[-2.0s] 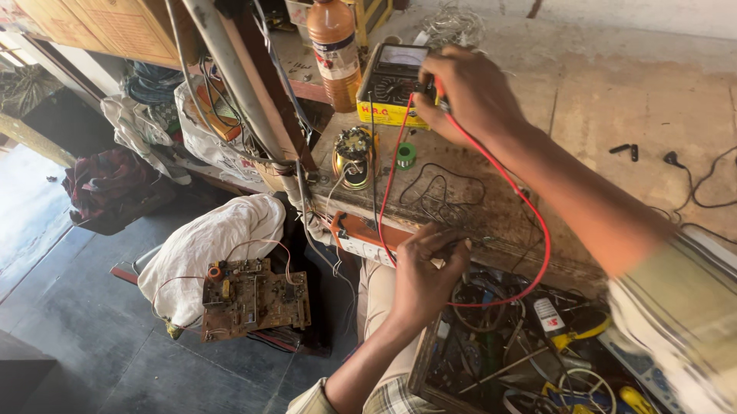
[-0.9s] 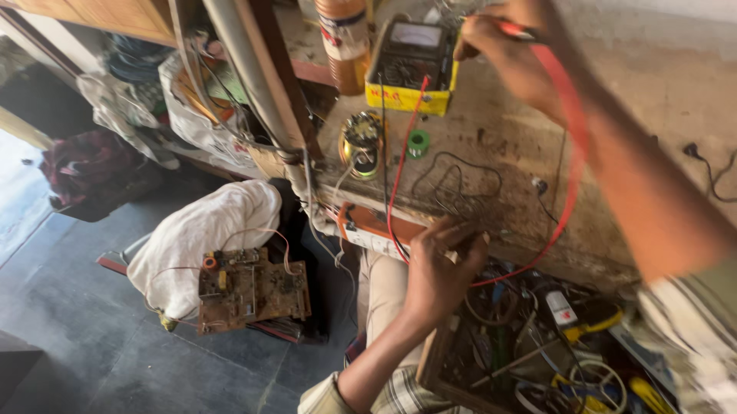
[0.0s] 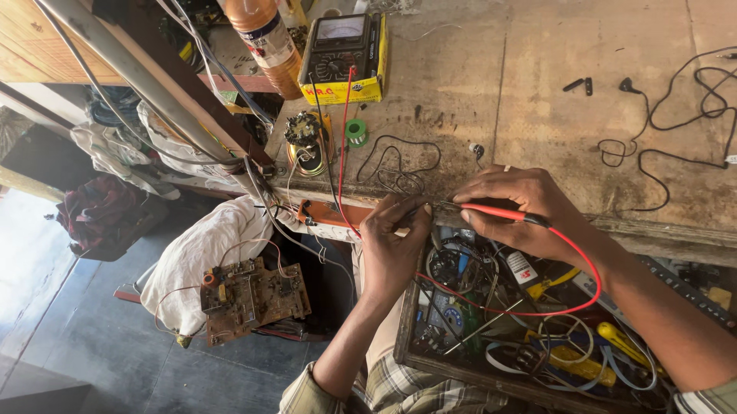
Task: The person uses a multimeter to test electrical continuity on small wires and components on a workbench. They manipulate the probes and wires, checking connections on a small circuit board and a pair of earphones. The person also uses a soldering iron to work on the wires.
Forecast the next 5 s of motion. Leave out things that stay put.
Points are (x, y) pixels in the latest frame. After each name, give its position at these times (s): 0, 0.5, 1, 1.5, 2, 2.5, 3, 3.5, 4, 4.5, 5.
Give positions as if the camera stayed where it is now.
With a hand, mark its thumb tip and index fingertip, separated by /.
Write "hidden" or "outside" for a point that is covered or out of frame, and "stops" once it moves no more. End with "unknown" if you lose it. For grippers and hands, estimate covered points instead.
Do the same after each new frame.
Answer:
red multimeter probe: (495, 212) (496, 213) (496, 213) (496, 213) (495, 213) (496, 212) (483, 262) (471, 257) (474, 260) (491, 261) (492, 229)
black earbud with short wire: (477, 151) (477, 151) (477, 151) (477, 151) (477, 151) (477, 151) (493, 191) (513, 198) (514, 198) (520, 199) hidden
right hand: (465, 218)/(457, 203) (466, 222)/(458, 202) (467, 222)/(458, 204) (466, 223)/(457, 204) (466, 224)/(458, 204) (467, 221)/(459, 202) (449, 248)/(447, 223) (437, 237)/(438, 218) (438, 239)/(436, 219) (456, 232)/(443, 214) (466, 223)/(461, 209)

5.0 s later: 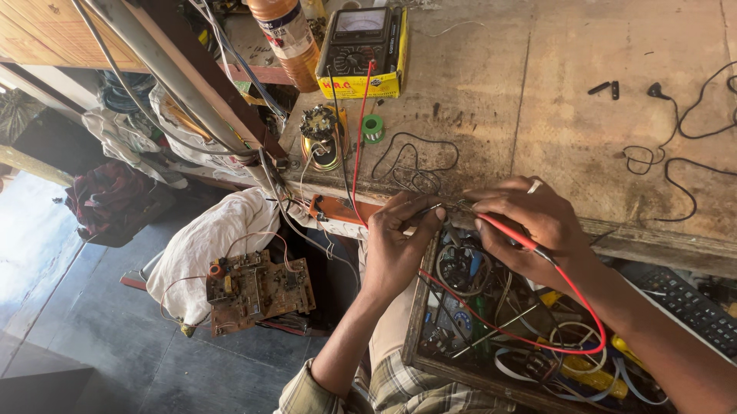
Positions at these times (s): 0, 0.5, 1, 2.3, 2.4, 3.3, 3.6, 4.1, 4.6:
right hand: (480, 225)/(476, 211) (476, 225)/(472, 210) (479, 225)/(473, 205) (476, 225)/(473, 207) (477, 224)/(474, 208) (477, 222)/(477, 209) (477, 222)/(473, 205) (479, 210)/(461, 187) (484, 212)/(463, 193)

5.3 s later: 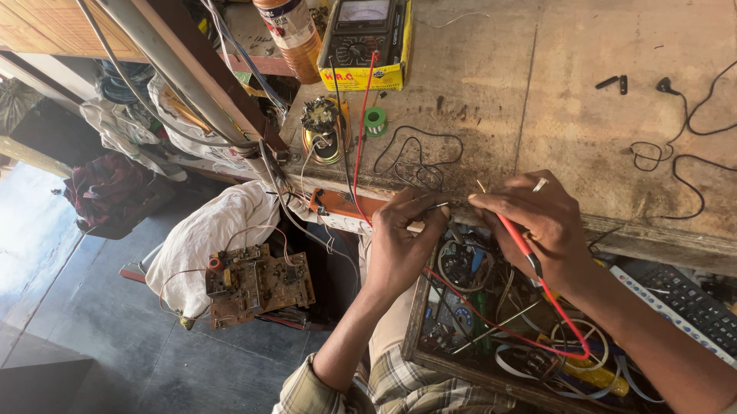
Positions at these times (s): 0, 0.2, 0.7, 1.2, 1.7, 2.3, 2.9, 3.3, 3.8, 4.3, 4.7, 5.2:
red multimeter probe: (515, 235) (513, 232) (512, 194) (509, 195) (515, 232) (508, 234) stops
right hand: (486, 217)/(475, 199) (484, 213)/(472, 197) (483, 204)/(472, 180) (481, 201)/(471, 176) (488, 222)/(487, 205) (482, 225)/(481, 210) stops

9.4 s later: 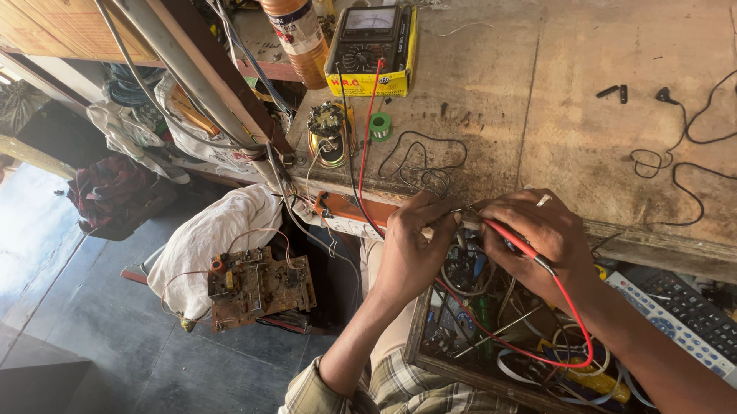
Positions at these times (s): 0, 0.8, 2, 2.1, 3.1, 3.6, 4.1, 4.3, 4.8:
red multimeter probe: (511, 238) (510, 237) (511, 237) (511, 237) (515, 233) (525, 228) (514, 202) (515, 196) (532, 207)
right hand: (486, 230)/(486, 213) (487, 232)/(486, 211) (487, 232)/(486, 212) (487, 232)/(486, 212) (490, 226)/(490, 207) (492, 215)/(480, 191) (481, 195)/(474, 180) (483, 190)/(477, 175) (502, 193)/(486, 180)

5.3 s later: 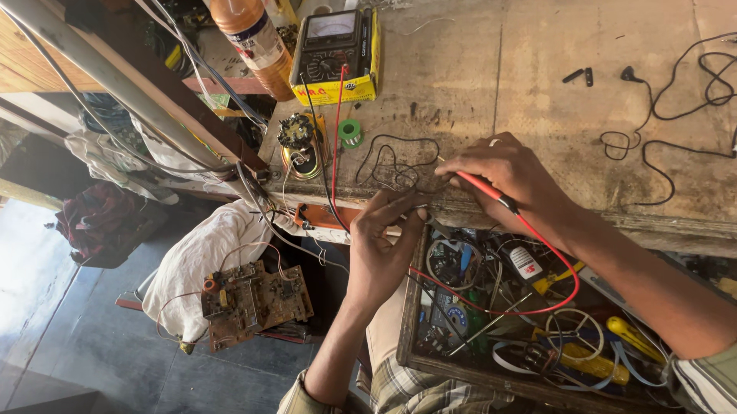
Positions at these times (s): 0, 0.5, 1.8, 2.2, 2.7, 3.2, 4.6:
red multimeter probe: (480, 185) (491, 176) (515, 160) (515, 156) (522, 154) outside outside
black multimeter probe: (403, 215) (403, 229) (433, 171) (434, 169) (425, 166) hidden (476, 198)
tangled thin black earphone wire: (397, 164) (399, 167) (404, 122) (404, 121) (407, 118) (450, 138) (442, 129)
black earbud with short wire: hidden hidden hidden hidden hidden (522, 164) (515, 190)
left hand: (420, 213)/(427, 195) (428, 230)/(429, 213) (462, 178)/(455, 171) (456, 176)/(455, 168) (448, 168)/(455, 142) (442, 116)/(449, 101) (507, 193)/(505, 190)
right hand: (456, 184)/(439, 173) (461, 181)/(447, 166) (480, 169)/(473, 155) (481, 167)/(474, 151) (487, 161)/(477, 145) outside (724, 196)/outside

